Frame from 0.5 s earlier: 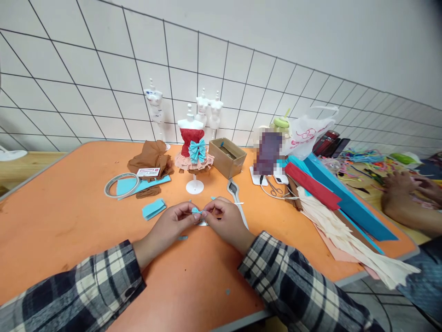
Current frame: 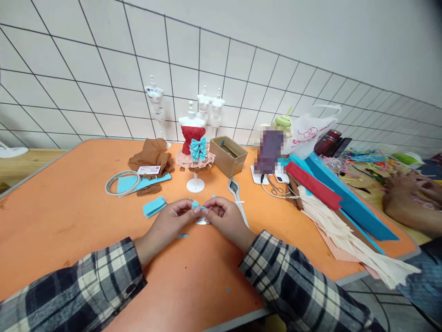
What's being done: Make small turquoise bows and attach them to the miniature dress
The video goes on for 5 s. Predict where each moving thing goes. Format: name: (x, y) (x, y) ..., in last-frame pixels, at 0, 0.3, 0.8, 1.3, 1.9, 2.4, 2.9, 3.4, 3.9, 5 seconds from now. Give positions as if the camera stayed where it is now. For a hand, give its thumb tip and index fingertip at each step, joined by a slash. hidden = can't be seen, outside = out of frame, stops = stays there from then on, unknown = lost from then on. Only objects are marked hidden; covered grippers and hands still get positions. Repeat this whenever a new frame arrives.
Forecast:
folded turquoise paper: (154, 207) (154, 207) (154, 207) (154, 207) (154, 207) (154, 207) (154, 207) (156, 208) hidden (146, 187)
left hand: (204, 210)/(200, 216) (206, 213)/(201, 214) (206, 213)/(205, 212) (208, 217)/(205, 220) (203, 211)/(203, 210) (201, 211)/(201, 213) (184, 204)/(189, 207) (167, 205)/(167, 198) unknown
right hand: (203, 211)/(204, 210) (206, 208)/(206, 210) (209, 208)/(208, 210) (205, 211)/(202, 206) (209, 206)/(210, 207) (210, 209)/(209, 210) (218, 195)/(209, 192) (221, 198)/(212, 195) (217, 202)/(214, 188) (246, 184)/(241, 183)

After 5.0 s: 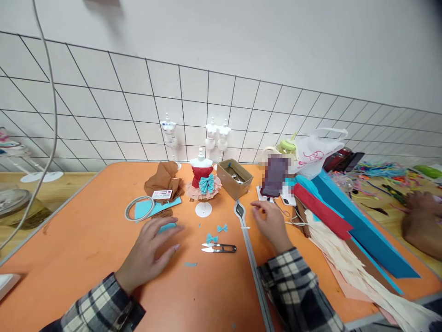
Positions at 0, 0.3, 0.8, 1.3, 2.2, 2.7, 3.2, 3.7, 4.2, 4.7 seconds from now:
small white tape piece: (246, 228) (246, 228) (245, 227) (214, 240) (205, 246) (203, 246) (191, 229) (184, 208) stops
left hand: (175, 244)/(182, 229) (192, 272)/(203, 255) (188, 268)/(199, 256) (203, 247)/(210, 240) (199, 252)/(201, 257) (196, 242)/(195, 248) (190, 234)/(192, 231) (193, 234)/(182, 208) (195, 235)/(184, 214) (196, 235)/(181, 211)
right hand: (252, 211)/(248, 209) (259, 220)/(259, 229) (253, 229)/(251, 231) (219, 239)/(219, 242) (209, 252)/(208, 253) (206, 262)/(202, 265) (245, 218)/(245, 221) (221, 236)/(211, 219) (213, 247)/(198, 236) (214, 252)/(196, 237)

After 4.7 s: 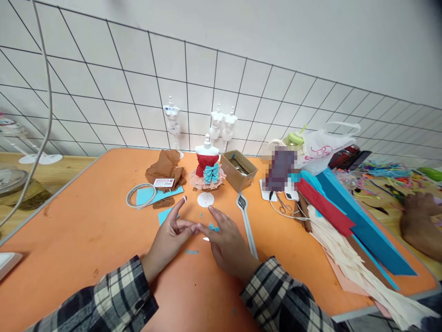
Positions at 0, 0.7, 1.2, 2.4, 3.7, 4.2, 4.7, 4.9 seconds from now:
small turquoise bow: (223, 219) (223, 219) (223, 219) (223, 219) (208, 229) (208, 229) stops
small white tape piece: (185, 198) (190, 199) (193, 202) (192, 199) (196, 206) (198, 208) stops
left hand: (199, 223)/(183, 199) (203, 227)/(187, 201) (203, 229)/(192, 203) (198, 221)/(190, 201) (204, 228)/(195, 208) (207, 231)/(199, 210) stops
right hand: (216, 241)/(199, 226) (212, 234)/(222, 204) (228, 214)/(234, 194) (252, 168)/(255, 148) (210, 234)/(214, 204) (210, 228)/(219, 204) (210, 233)/(216, 206) (211, 232)/(216, 206)

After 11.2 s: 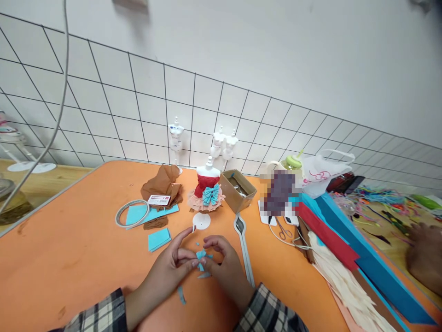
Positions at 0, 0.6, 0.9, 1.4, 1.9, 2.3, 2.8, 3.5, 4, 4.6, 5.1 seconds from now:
small turquoise bow: (201, 260) (199, 269) (201, 269) (200, 277) (204, 268) (205, 259) (204, 261) (204, 259) (201, 258) stops
small white tape piece: (193, 229) (198, 232) (201, 235) (201, 233) (196, 230) (195, 232) (193, 232) (200, 234) (193, 228) stops
left hand: (200, 256)/(191, 231) (200, 265)/(197, 233) (201, 273)/(201, 235) (200, 272)/(199, 235) (200, 261)/(195, 231) (199, 259)/(193, 233) (195, 260)/(193, 234) (200, 267)/(199, 237) (196, 258)/(192, 229) (197, 258)/(191, 229) (195, 256)/(188, 226)
right hand: (203, 260)/(205, 249) (206, 265)/(197, 266) (203, 272)/(200, 274) (201, 277)/(200, 276) (209, 266)/(204, 268) (209, 260)/(206, 258) (205, 267)/(206, 261) (204, 265)/(205, 265) (205, 261)/(207, 259) (206, 257)/(207, 253) (201, 257)/(205, 254)

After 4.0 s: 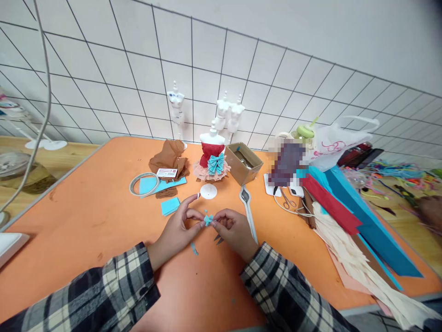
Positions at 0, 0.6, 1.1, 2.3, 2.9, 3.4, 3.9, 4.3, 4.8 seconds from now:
small turquoise bow: (208, 220) (207, 219) (208, 218) (217, 157) stops
small white tape piece: (199, 196) (198, 195) (196, 194) hidden hidden hidden hidden (183, 176) (217, 204)
left hand: (203, 220)/(198, 196) (204, 220)/(197, 197) (203, 218)/(194, 194) (212, 185)/(208, 174) (211, 188)/(211, 183) (212, 186)/(212, 180) (209, 192)/(207, 177) (190, 194)/(184, 178) (202, 221)/(216, 206)
right hand: (212, 223)/(213, 221) (212, 219)/(213, 217) (208, 219)/(211, 218) (218, 156)/(228, 154) (222, 158)/(221, 161) (234, 160)/(240, 154) (218, 220)/(218, 214) (218, 219)/(217, 217) (219, 214)/(219, 211)

